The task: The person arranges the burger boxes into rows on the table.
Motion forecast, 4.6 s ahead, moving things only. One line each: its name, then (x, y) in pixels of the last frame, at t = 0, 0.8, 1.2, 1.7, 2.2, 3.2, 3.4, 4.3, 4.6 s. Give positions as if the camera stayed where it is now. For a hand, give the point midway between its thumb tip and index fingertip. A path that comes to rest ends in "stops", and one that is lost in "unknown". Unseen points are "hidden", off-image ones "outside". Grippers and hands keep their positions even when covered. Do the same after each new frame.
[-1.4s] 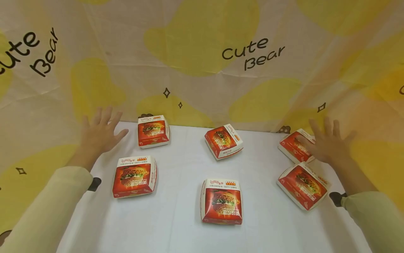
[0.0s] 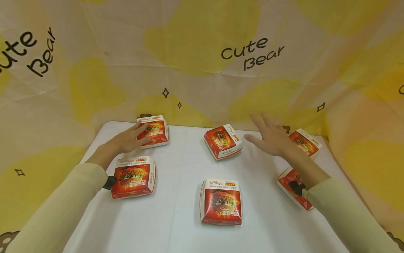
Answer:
red and white burger box: (153, 132) (157, 133) (161, 135) (168, 137) (173, 140) (180, 143) stops
left hand: (146, 131) (151, 134) (155, 138) (160, 142) (165, 145) (172, 149) stops
right hand: (246, 124) (218, 128) (207, 129) (199, 135) (192, 139) (187, 152) (187, 153) (185, 151) (184, 156)

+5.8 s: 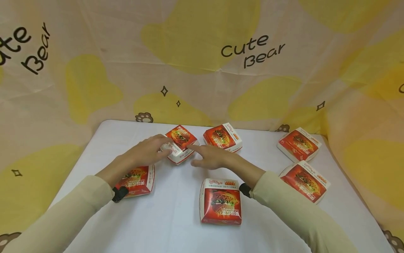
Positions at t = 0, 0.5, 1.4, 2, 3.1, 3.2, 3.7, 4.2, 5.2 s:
red and white burger box: (133, 177) (133, 177) (133, 177) (133, 177) (133, 177) (133, 177) (133, 177) (138, 183) (162, 196)
left hand: (169, 147) (168, 147) (168, 146) (168, 148) (144, 155) (139, 157) (129, 166) (134, 174) (156, 185)
right hand: (186, 155) (187, 154) (187, 153) (186, 156) (192, 157) (193, 160) (192, 169) (188, 173) (180, 194)

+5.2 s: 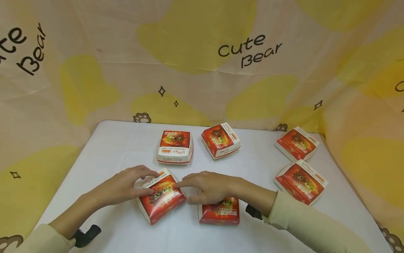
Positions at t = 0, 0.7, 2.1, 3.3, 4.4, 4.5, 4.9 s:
red and white burger box: (160, 196) (165, 195) (170, 194) (168, 191) stops
left hand: (154, 185) (156, 184) (160, 186) (157, 181) (175, 176) (181, 180) (198, 192)
right hand: (178, 194) (181, 192) (182, 192) (184, 192) (213, 178) (216, 178) (222, 182)

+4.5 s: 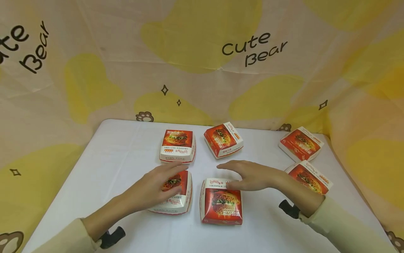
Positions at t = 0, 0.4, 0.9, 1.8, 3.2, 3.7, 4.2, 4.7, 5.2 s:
red and white burger box: (222, 202) (222, 202) (222, 201) (220, 198) (219, 195) (218, 194) stops
left hand: (183, 179) (200, 191) (207, 207) (211, 198) (211, 195) (211, 196) (209, 197) (208, 193) (207, 194)

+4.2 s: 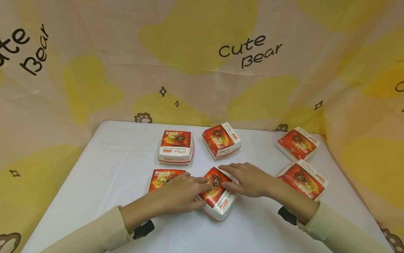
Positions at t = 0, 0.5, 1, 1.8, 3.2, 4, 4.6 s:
left hand: (207, 196) (206, 192) (205, 193) (205, 193) (205, 148) (214, 149) (215, 155)
right hand: (218, 177) (219, 179) (219, 178) (220, 183) (232, 143) (228, 141) (227, 140)

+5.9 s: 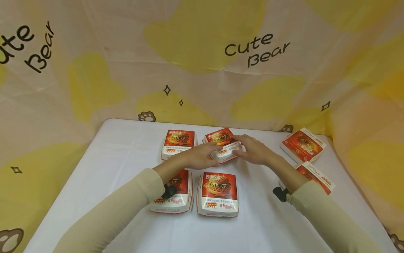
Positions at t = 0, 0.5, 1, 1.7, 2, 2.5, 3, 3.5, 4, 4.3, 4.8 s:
red and white burger box: (307, 185) (307, 185) (307, 185) (307, 185) (307, 185) (307, 185) (307, 185) (305, 186) (297, 186) (292, 185) (284, 184)
right hand: (230, 145) (230, 145) (231, 147) (231, 148) (233, 146) (265, 150) (295, 159) (302, 166) (291, 166) (284, 165) (273, 165)

